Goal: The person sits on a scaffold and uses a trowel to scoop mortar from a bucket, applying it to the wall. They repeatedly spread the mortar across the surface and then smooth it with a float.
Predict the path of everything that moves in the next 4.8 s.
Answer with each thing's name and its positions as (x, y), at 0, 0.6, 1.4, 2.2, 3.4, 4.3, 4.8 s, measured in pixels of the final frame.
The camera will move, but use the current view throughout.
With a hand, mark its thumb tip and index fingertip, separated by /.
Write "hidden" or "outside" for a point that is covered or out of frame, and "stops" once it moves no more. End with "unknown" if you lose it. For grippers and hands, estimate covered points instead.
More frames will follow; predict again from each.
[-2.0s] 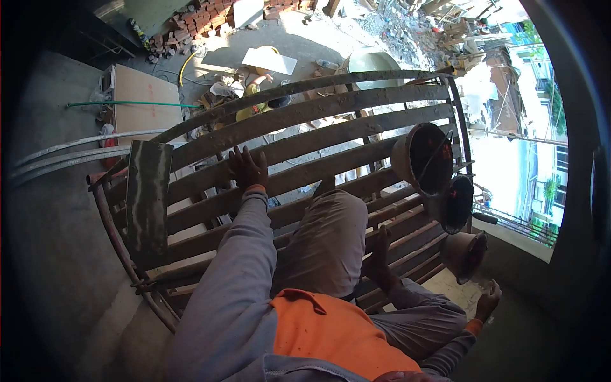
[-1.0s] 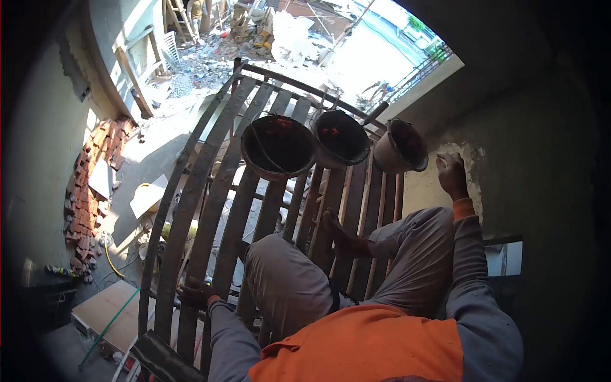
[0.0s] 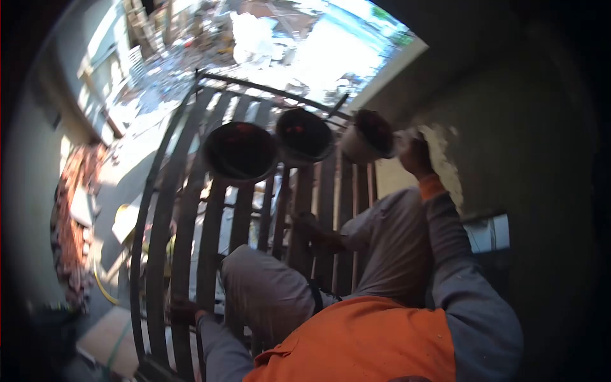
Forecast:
right hand: (398, 140)/(397, 136) (403, 136)/(402, 133) (390, 127)/(391, 124) (398, 132)/(398, 130) (406, 130)/(407, 128) stops

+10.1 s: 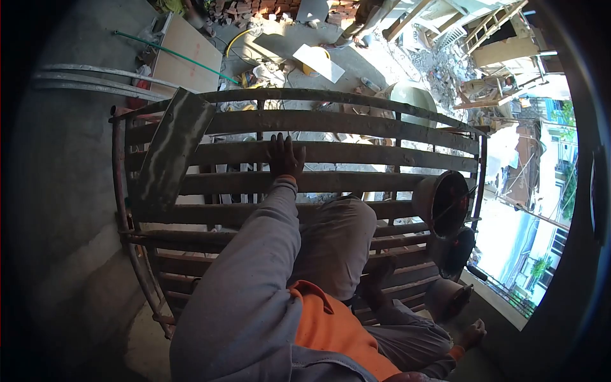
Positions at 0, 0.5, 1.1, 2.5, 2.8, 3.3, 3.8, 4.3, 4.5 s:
right hand: (479, 321)/(480, 321) (478, 320)/(479, 320) (478, 317)/(478, 317) (474, 286)/(480, 277) (404, 155)/(404, 135) (456, 274)/(460, 260) (469, 315)/(468, 315) (467, 316)/(467, 316) (465, 320)/(466, 321)

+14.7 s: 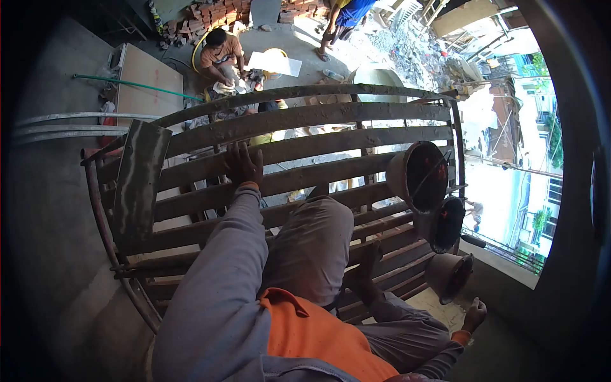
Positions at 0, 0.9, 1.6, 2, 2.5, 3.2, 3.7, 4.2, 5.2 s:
right hand: (478, 298)/(476, 302) (479, 297)/(476, 303) (480, 295)/(476, 303) (482, 295)/(476, 303) (482, 294)/(477, 302) (483, 293)/(478, 300) (483, 292)/(478, 297) stops

